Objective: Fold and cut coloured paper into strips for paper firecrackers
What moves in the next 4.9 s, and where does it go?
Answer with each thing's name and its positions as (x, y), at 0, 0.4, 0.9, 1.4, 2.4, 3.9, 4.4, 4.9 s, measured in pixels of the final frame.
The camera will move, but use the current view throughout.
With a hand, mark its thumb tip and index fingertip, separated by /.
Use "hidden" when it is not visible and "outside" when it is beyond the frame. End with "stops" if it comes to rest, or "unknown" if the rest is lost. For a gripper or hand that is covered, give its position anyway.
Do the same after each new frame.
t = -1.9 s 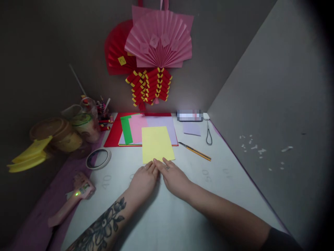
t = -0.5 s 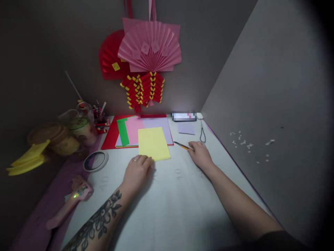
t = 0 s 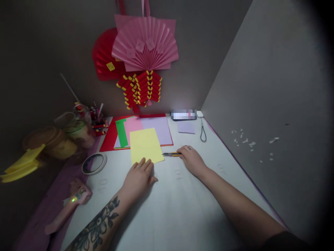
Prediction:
orange utility knife: (177, 154) (178, 158) (178, 159) (178, 160) (178, 161) (174, 159) (174, 160) (173, 163)
left hand: (154, 176)/(154, 164) (149, 166)/(156, 162) (147, 168)/(160, 160) (148, 168)/(160, 160) (149, 167)/(158, 161) (145, 169)/(157, 162) stops
right hand: (182, 154)/(177, 153) (180, 157)/(177, 157) (179, 159)/(175, 159) (179, 161)/(175, 161) (181, 162)/(176, 162) (178, 158)/(172, 159) (177, 159)/(172, 160) (176, 161)/(170, 162)

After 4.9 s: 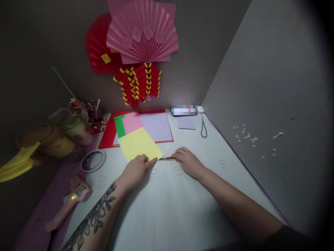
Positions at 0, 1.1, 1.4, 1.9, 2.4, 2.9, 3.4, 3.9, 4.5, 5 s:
left hand: (145, 167)/(157, 159) (148, 167)/(153, 165) (148, 167)/(153, 165) (141, 174)/(136, 174) (147, 170)/(149, 164) (146, 172)/(156, 167) stops

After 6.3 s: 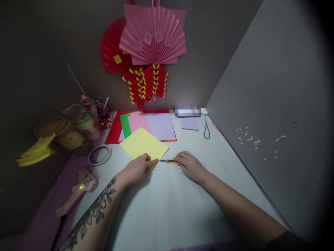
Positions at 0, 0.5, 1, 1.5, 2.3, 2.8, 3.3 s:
orange utility knife: (175, 162) (174, 162) (173, 164) (172, 165) (171, 168) (170, 169) (169, 171)
right hand: (179, 161)/(172, 162) (177, 162)/(170, 163) (176, 163)/(170, 164) (174, 165)/(169, 166) (173, 169)/(168, 170) (173, 168)/(167, 169) (170, 170)/(164, 172)

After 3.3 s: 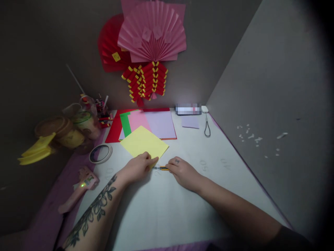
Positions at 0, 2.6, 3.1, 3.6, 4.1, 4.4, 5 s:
orange utility knife: (169, 169) (164, 178) stops
thin yellow paper strip: hidden (166, 160) (165, 159) (165, 158) (166, 164) (165, 156) (185, 124)
left hand: (149, 167)/(159, 161) (154, 165)/(154, 168) (154, 165)/(154, 167) (155, 167)/(156, 167) (154, 165)/(156, 166) (151, 161)/(155, 159) (153, 162)/(153, 159)

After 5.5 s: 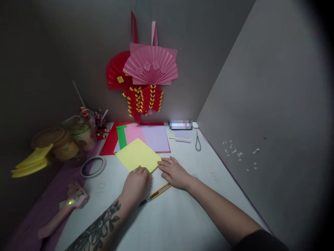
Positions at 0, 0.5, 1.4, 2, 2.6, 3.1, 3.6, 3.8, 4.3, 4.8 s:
yellow paper sheet: (138, 156) (149, 154) stops
left hand: (146, 176)/(148, 176) (143, 173)/(143, 175) (141, 171)/(143, 174) (144, 172)/(144, 174) (146, 170)/(146, 174) (146, 170)/(146, 173) (145, 170)/(145, 174) (146, 170)/(145, 173) (143, 171)/(142, 175) (137, 173)/(135, 177)
right hand: (163, 174)/(157, 168) (163, 172)/(161, 174) (163, 166)/(162, 169) (162, 167)/(162, 169) (158, 166)/(159, 169) (158, 165)/(159, 168) (158, 166)/(159, 169) (158, 166)/(159, 169) (162, 166)/(161, 164) (169, 163)/(168, 162)

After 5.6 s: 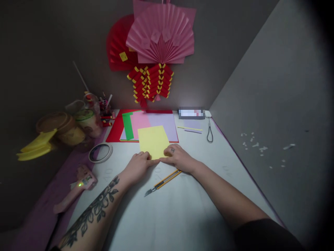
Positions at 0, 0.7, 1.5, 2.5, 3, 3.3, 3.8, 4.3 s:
left hand: (150, 164)/(160, 161) (141, 169)/(144, 170) (139, 169)/(140, 172) (158, 178)/(150, 173) (146, 170)/(149, 166) (147, 168)/(154, 160) (146, 168)/(153, 160) (165, 177)/(164, 163)
right hand: (164, 162)/(159, 161) (175, 158)/(171, 160) (173, 167)/(166, 160) (174, 168)/(167, 158) (177, 164)/(173, 158) (168, 163)/(166, 158) (169, 167)/(166, 164) (172, 168)/(170, 165)

